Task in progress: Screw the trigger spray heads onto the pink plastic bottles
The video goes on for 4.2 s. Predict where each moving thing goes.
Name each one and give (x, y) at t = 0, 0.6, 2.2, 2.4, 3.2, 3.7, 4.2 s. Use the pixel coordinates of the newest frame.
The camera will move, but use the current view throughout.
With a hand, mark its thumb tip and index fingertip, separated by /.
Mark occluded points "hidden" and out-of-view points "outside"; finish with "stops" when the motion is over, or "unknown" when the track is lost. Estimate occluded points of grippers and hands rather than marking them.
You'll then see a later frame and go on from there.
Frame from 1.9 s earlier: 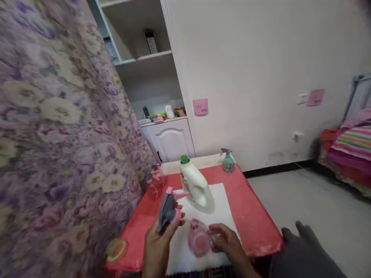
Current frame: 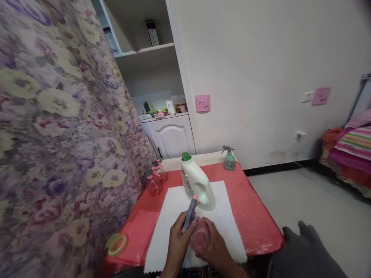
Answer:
grey and pink trigger spray head: (190, 214) (188, 212) (185, 213) (179, 210) (176, 206) (170, 214) (171, 213)
left hand: (197, 220)/(196, 216) (192, 221)/(193, 210) (191, 223)/(191, 215) (186, 222)/(187, 214) (183, 219)/(184, 208) (180, 217)/(181, 207) (178, 219)/(179, 210)
right hand: (198, 253)/(204, 218) (198, 260)/(202, 219) (197, 253)/(199, 222) (199, 259)/(204, 220) (200, 261)/(207, 224) (200, 259)/(209, 225) (203, 262)/(211, 224)

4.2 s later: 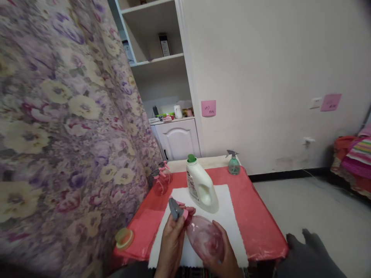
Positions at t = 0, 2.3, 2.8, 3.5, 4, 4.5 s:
grey and pink trigger spray head: (177, 209) (181, 211) (185, 213) (178, 215) (185, 212) (181, 209)
translucent pink plastic bottle: (205, 239) (205, 244) (206, 251) (205, 245) stops
left hand: (183, 214)/(183, 207) (186, 218)/(189, 213) (188, 223)/(193, 216) (183, 222)/(186, 216) (187, 224)/(192, 215) (183, 221)/(187, 213)
right hand: (205, 259)/(214, 225) (213, 252)/(208, 238) (215, 233)/(201, 244) (213, 245)/(204, 241) (220, 226)/(204, 237) (217, 230)/(205, 253)

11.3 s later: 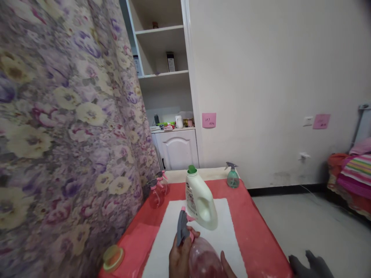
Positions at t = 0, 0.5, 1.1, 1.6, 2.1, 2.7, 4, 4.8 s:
translucent pink plastic bottle: hidden hidden (210, 266) (202, 263) (192, 250) stops
left hand: (188, 235)/(192, 231) (189, 235)/(192, 230) (195, 238)/(196, 231) (188, 235)/(190, 227) (192, 233)/(190, 225) (192, 254)/(185, 231) (174, 261)/(172, 242) (178, 249)/(175, 234)

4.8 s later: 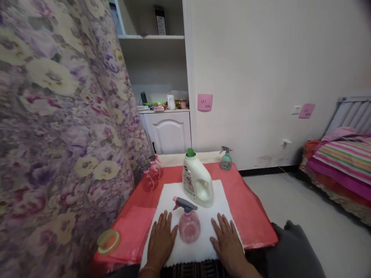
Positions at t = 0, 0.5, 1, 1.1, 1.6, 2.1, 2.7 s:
grey and pink trigger spray head: (185, 205) (185, 205) (185, 205) (185, 205) (185, 205) (191, 206) (200, 204)
translucent pink plastic bottle: (189, 227) (189, 227) (189, 227) (189, 227) (189, 227) (197, 226) (204, 224)
right hand: (211, 238)/(211, 220) (214, 243)/(214, 225) (216, 244)/(214, 227) (215, 243)/(215, 226) (197, 244)/(202, 215) (195, 232)/(201, 210) (203, 234)/(209, 210)

